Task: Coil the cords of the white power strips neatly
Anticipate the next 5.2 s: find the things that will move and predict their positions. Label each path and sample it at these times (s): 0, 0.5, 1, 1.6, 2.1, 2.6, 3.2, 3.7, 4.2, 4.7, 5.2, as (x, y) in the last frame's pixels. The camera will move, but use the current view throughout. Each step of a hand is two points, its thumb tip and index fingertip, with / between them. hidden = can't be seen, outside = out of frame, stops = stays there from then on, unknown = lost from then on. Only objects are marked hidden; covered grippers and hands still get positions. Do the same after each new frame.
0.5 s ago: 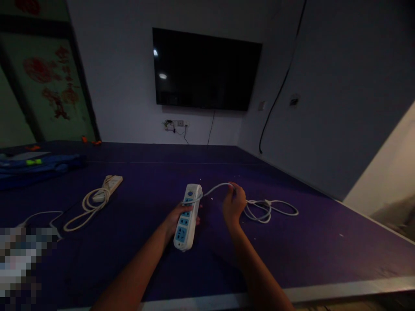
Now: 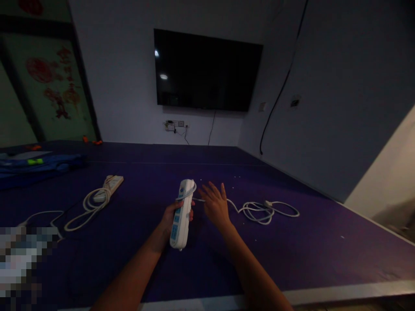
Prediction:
white power strip with blue sockets and cord: (182, 213) (188, 227) (176, 206) (178, 215) (174, 208) (168, 204) (168, 202) (169, 204) (172, 203) (170, 206) (163, 205)
left hand: (184, 202)/(192, 206) (195, 220)/(202, 213) (181, 196)/(184, 199) (184, 220)/(188, 198) (177, 215)/(187, 197) (169, 210)/(180, 195) (174, 205)/(179, 194) unknown
right hand: (207, 199)/(199, 191) (220, 189)/(218, 186) (239, 185)/(237, 184) (255, 188)/(253, 186) (251, 187)/(250, 185) (239, 187)/(237, 185) (227, 190)/(226, 186) (199, 169)/(195, 168) (196, 178)/(196, 152) (223, 181)/(227, 191) (225, 146)/(218, 153)

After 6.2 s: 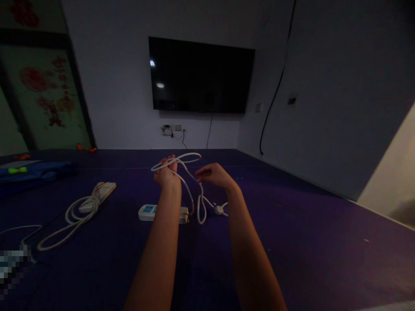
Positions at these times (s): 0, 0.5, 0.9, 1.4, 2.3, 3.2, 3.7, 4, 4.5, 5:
white power strip with blue sockets and cord: (157, 213) (173, 220) (171, 219) (170, 218) (156, 216) (173, 219) (171, 218) (172, 222) (173, 224) (174, 219)
left hand: (168, 160)/(164, 161) (158, 160)/(156, 159) (153, 163)/(150, 162) (166, 157)/(163, 156) (194, 155)/(194, 156) (174, 147)/(165, 144) (164, 146)/(159, 145) (181, 150)/(168, 145) (204, 165)/(205, 159) (174, 148)/(170, 146)
right hand: (198, 184)/(194, 177) (195, 189)/(198, 193) (204, 164)/(202, 169) (215, 155)/(211, 147) (200, 164)/(198, 165) (199, 179)/(201, 181) (194, 169)/(197, 174) (202, 152)/(201, 157) (211, 143)/(209, 143) (184, 190)/(188, 189)

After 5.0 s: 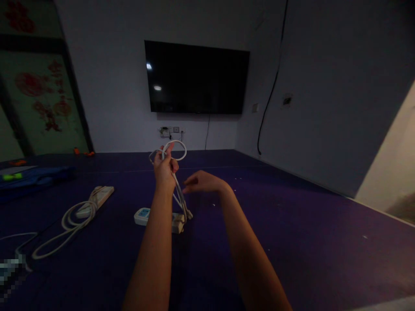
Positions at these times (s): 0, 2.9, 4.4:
white power strip with blue sockets and cord: (172, 222) (230, 218) (222, 222)
left hand: (171, 150)/(167, 148) (179, 153)/(182, 154) (202, 154)/(203, 157)
right hand: (182, 192)/(186, 191) (263, 193)/(270, 191) (194, 177)/(192, 179)

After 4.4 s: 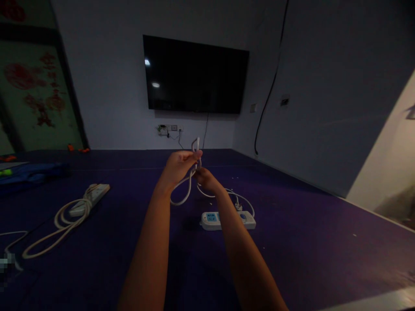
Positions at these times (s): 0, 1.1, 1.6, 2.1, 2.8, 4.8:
left hand: (200, 152)/(201, 156) (194, 163)/(195, 165) (122, 142)/(123, 142) (110, 151)/(111, 156) (170, 161)/(176, 157) (61, 170)/(82, 151)
right hand: (192, 176)/(190, 178) (197, 170)/(202, 178) (205, 175)/(205, 180) (199, 172)/(201, 178) (199, 159)/(199, 167) unknown

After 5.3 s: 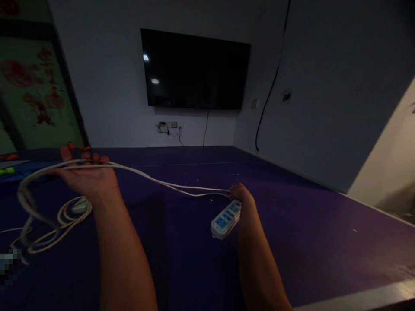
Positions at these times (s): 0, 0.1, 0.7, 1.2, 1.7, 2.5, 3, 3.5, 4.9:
white power strip with blue sockets and cord: (227, 219) (227, 219) (226, 220) (233, 213) (235, 211) (233, 212) (220, 214) (218, 217) (219, 220)
left hand: (35, 178)/(67, 148) (39, 177)/(67, 148) (61, 164)/(88, 142) (64, 160)/(89, 138) (64, 147)/(94, 141) (160, 146)/(160, 159) (167, 154)/(153, 169) (185, 168)/(169, 177) (181, 169)/(171, 172)

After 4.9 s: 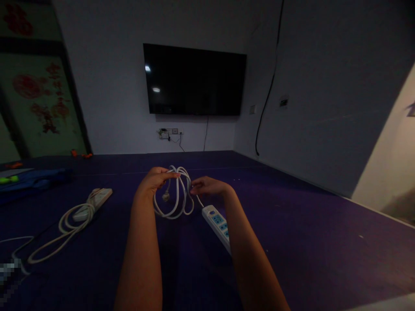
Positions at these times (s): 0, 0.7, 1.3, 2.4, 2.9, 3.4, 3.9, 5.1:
white power strip with blue sockets and cord: (220, 227) (221, 230) (218, 226) (212, 224) stops
left hand: (181, 175)/(171, 178) (185, 172)/(175, 178) (182, 168)/(170, 176) (180, 178)/(188, 169) (186, 180)/(188, 175) (181, 173)/(178, 177) (180, 165)/(178, 161) (159, 145)/(154, 148)
right hand: (191, 196)/(188, 192) (201, 184)/(194, 162) (182, 192)/(179, 184) (192, 179)/(192, 175) (185, 176)/(187, 178) (182, 170)/(179, 174) (203, 159)/(199, 162) (197, 180)/(182, 168)

